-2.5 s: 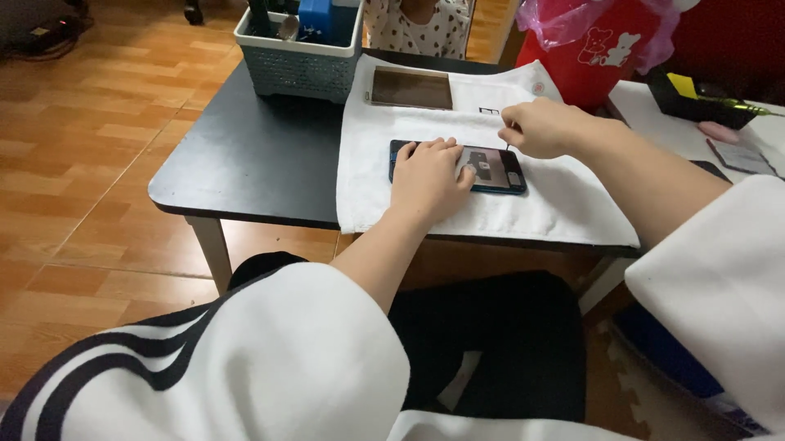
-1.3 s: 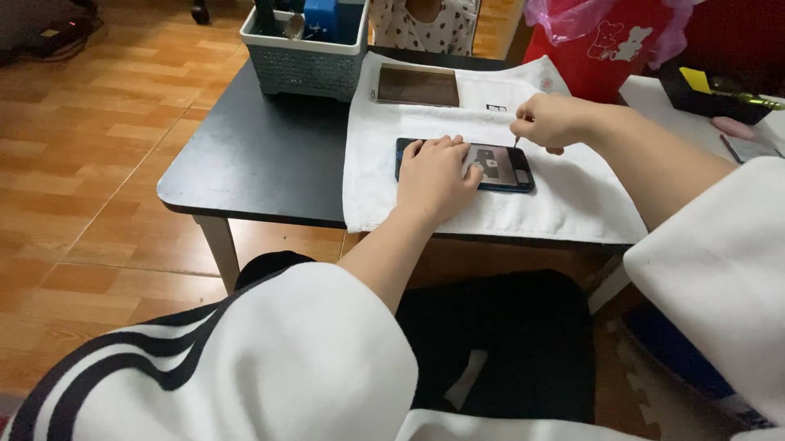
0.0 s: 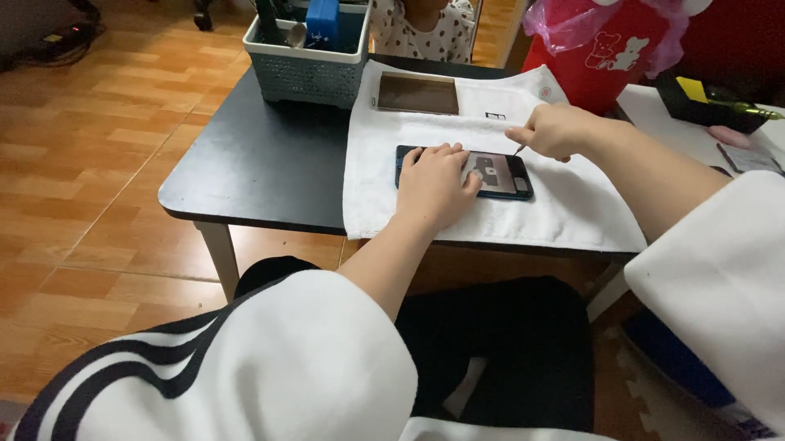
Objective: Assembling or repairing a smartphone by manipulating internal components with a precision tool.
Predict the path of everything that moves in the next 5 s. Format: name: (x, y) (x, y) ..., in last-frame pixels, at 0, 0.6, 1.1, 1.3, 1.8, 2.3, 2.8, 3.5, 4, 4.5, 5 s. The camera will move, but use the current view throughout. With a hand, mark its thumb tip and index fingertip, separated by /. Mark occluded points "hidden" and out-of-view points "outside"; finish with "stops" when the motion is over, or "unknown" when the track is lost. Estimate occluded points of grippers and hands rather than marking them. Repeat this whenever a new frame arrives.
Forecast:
small metal precision screwdriver: (524, 145) (514, 142) (517, 143) (520, 146) (558, 144) (561, 160) (558, 161) (559, 161) (558, 161) (563, 158) (481, 139)
left hand: (471, 175)/(466, 154) (472, 176)/(466, 154) (472, 176)/(466, 155) (472, 175)/(467, 154) (455, 167)/(457, 184) (377, 110)/(371, 109) (382, 117)/(392, 100) (385, 111)/(385, 99) (388, 109)/(379, 98) (403, 121)/(406, 118) (405, 159)/(417, 154)
right hand: (512, 133)/(525, 151) (510, 143)/(518, 145) (508, 139)/(518, 146) (509, 141)/(525, 161) (542, 143)/(547, 153) (540, 156)/(542, 165) (538, 155)/(541, 166) (539, 155)/(540, 166) (538, 155)/(539, 166) (542, 155)/(543, 158) (481, 131)/(472, 139)

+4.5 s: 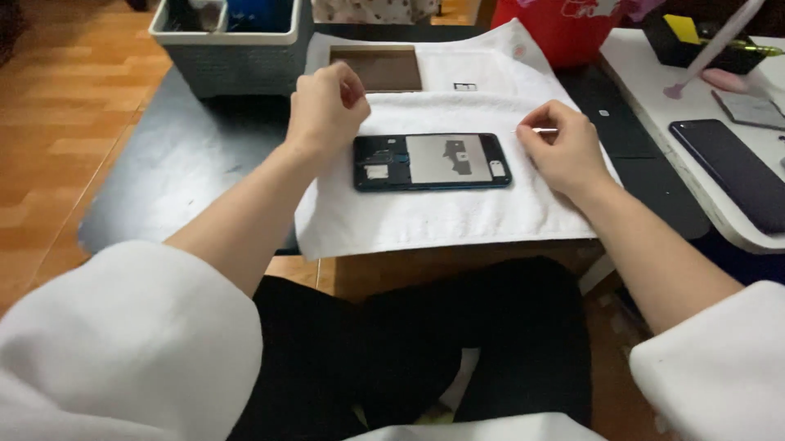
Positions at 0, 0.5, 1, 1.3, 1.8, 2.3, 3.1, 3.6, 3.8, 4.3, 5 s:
small metal precision screwdriver: (543, 130) (448, 119) (390, 132) (390, 137) (394, 139) (398, 136) (395, 136) (393, 137) (395, 137) (394, 138) (377, 122)
left hand: (360, 104)/(363, 101) (365, 151)/(378, 144) (380, 177)/(369, 125) (375, 175)/(368, 121) (378, 175)/(367, 117) (380, 169)/(359, 106) (367, 164)/(365, 115) (366, 162)/(363, 115) (371, 163)/(361, 111) (370, 161)/(360, 114) (337, 156)/(325, 129)
right hand: (520, 128)/(521, 131) (447, 110)/(438, 121) (382, 117)/(383, 133) (379, 123)/(384, 142) (381, 123)/(387, 141) (387, 117)/(389, 137) (388, 111)/(389, 137) (387, 114)/(388, 139) (388, 117)/(386, 136) (385, 119)/(382, 140) (361, 107)/(364, 124)

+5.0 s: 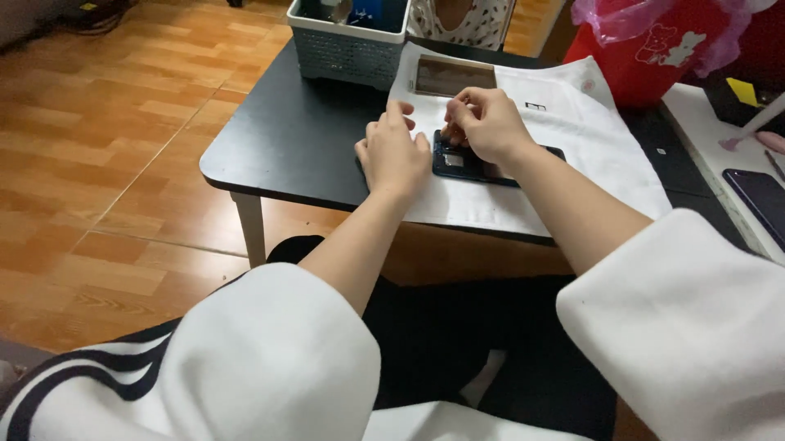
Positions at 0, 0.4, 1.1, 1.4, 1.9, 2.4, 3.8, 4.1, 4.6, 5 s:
small metal precision screwdriver: (459, 118) (451, 119) (446, 120) (452, 113) (440, 112) (452, 111) (448, 112) stops
left hand: (417, 141)/(412, 116) (423, 146)/(421, 126) (416, 146)/(423, 132) (418, 147)/(426, 134) (429, 145)/(416, 104) (433, 130)/(431, 88) (436, 132)/(436, 77) (432, 132)/(430, 79) (428, 142)/(435, 87) (436, 132)/(434, 87)
right hand: (448, 102)/(447, 117) (438, 110)/(437, 124) (434, 114)/(434, 128) (432, 112)/(440, 131) (419, 107)/(439, 136) (420, 102)/(454, 142) (435, 106)/(448, 123) (426, 109)/(459, 125) (438, 112)/(433, 110) (435, 111)/(441, 119)

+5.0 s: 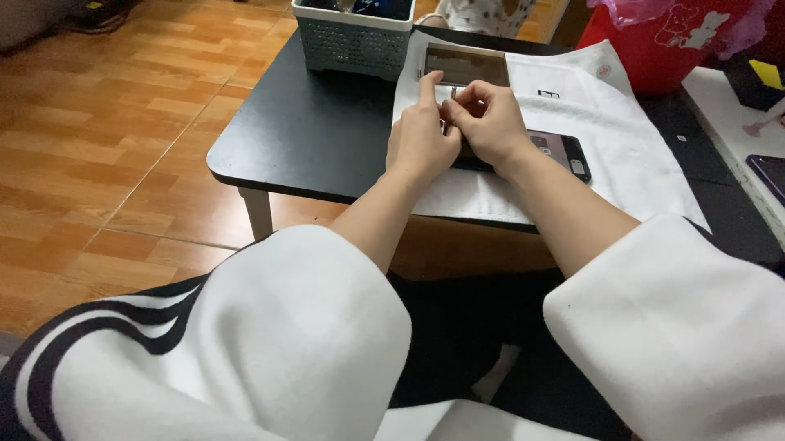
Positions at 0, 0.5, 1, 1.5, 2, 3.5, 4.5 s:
small metal precision screwdriver: (450, 105) (458, 107) (460, 105) (463, 104) (454, 107) (502, 102) (504, 98)
left hand: (445, 126)/(441, 78) (443, 126)/(444, 85) (412, 122)/(409, 78) (417, 127)/(414, 89) (419, 127)/(417, 90) (422, 74)/(428, 72) (433, 75)/(434, 76)
right hand: (443, 103)/(450, 111) (448, 100)/(444, 101) (443, 99)/(458, 119) (443, 100)/(460, 117) (436, 103)/(463, 121) (494, 86)/(511, 124) (501, 88)/(503, 106)

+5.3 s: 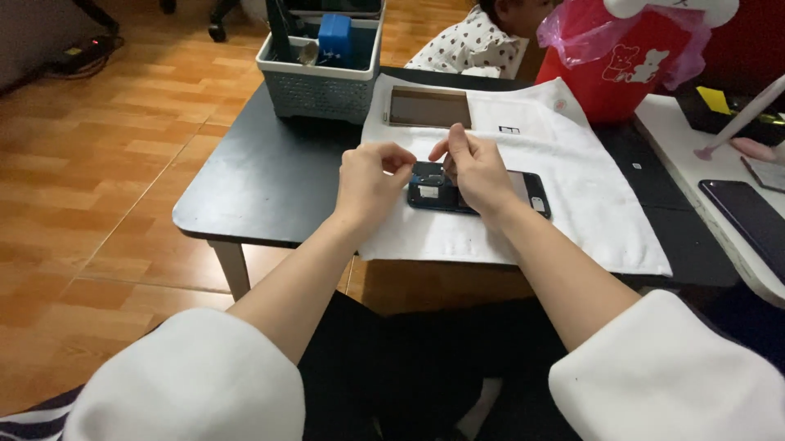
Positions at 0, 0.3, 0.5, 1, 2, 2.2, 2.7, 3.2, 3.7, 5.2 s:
small metal precision screwdriver: (446, 162) (444, 157) (449, 155) (435, 162) (428, 169) (430, 165) (433, 161) (431, 158) (426, 158) (418, 163)
left hand: (407, 170)/(414, 159) (406, 174)/(413, 164) (398, 171)/(402, 161) (410, 190)/(406, 152) (414, 188)/(404, 141) (417, 189)/(406, 144) (414, 191)/(404, 142) (410, 183)/(394, 137) (388, 180)/(387, 143) (386, 183)/(393, 163)
right hand: (456, 124)/(432, 159) (458, 124)/(438, 153) (447, 132)/(439, 156) (420, 146)/(422, 161) (415, 150)/(418, 172) (412, 149)/(417, 174) (418, 143)/(423, 169) (417, 138)/(419, 162) (404, 149)/(409, 166) (398, 157)/(406, 173)

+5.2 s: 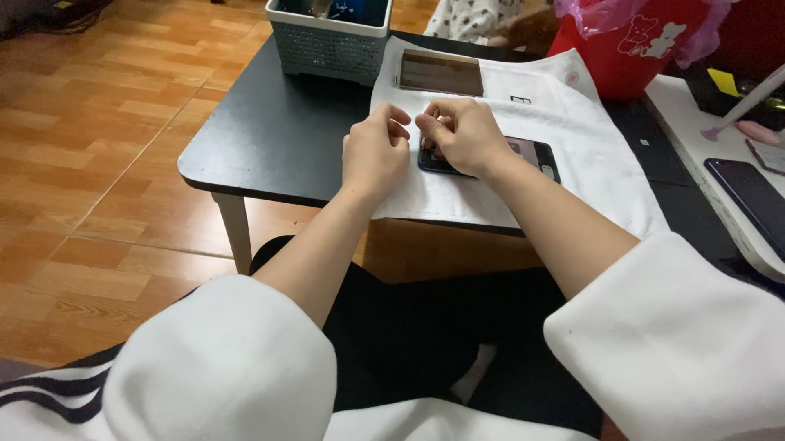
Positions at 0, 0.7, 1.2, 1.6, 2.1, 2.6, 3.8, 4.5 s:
left hand: (398, 144)/(406, 123) (424, 145)/(426, 115) (418, 140)/(427, 104) (427, 144)/(424, 106) (419, 144)/(423, 114) (402, 144)/(423, 124) (410, 145)/(424, 115) (422, 136)/(424, 106)
right hand: (412, 116)/(419, 134) (409, 117)/(424, 136) (418, 126)/(428, 129) (425, 118)/(443, 128) (435, 112)/(441, 123) (432, 116)/(435, 127) (416, 109)/(438, 137) (428, 120)/(428, 127)

